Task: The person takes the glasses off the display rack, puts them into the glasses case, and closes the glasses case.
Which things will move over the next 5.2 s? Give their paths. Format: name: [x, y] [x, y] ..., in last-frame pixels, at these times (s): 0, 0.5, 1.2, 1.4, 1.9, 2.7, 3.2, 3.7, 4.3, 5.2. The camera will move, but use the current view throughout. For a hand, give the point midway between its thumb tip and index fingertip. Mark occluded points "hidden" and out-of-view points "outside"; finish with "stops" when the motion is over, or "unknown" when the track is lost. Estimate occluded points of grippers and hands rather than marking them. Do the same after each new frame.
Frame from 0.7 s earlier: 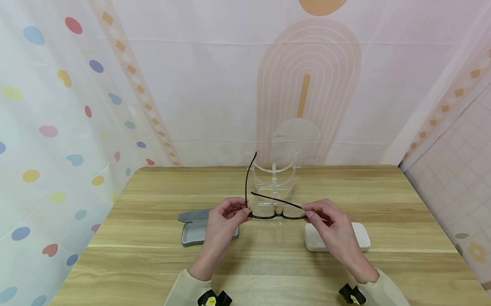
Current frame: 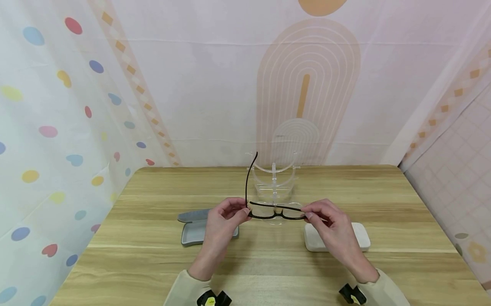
black-framed glasses: [278, 213] [278, 213] [277, 213] [277, 214] [278, 214] [277, 215] [272, 216] [260, 216] [241, 221] [214, 225]
left hand: [237, 206] [238, 205] [239, 206] [240, 207] [242, 209] [241, 213] [236, 213] [222, 216] [201, 216] [176, 221]
right hand: [292, 211] [292, 212] [292, 212] [291, 213] [292, 212] [291, 214] [286, 214] [276, 215] [258, 217] [231, 218]

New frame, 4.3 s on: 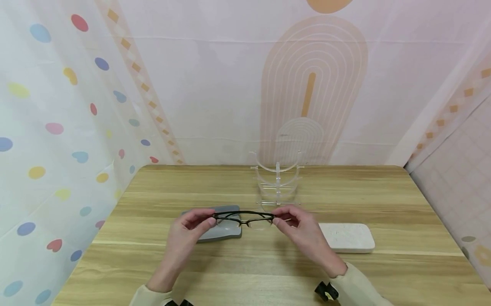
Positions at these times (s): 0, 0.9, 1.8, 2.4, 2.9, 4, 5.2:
black-framed glasses: [244, 220] [217, 224] [212, 225] stops
left hand: [205, 215] [180, 219] [176, 220] [177, 221] [177, 222] [177, 224] [170, 210]
right hand: [261, 217] [234, 217] [227, 216] [226, 218] [226, 217] [228, 218] [227, 204]

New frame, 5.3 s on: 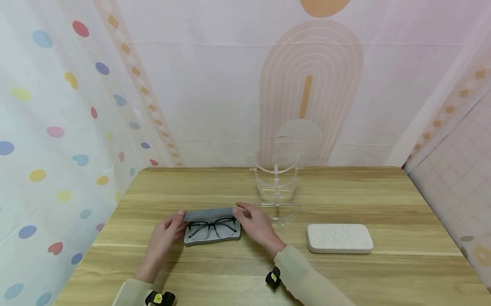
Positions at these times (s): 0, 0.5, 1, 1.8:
left hand: [172, 211] [176, 212] [177, 219] [179, 227]
right hand: [224, 205] [221, 209] [221, 216] [221, 226]

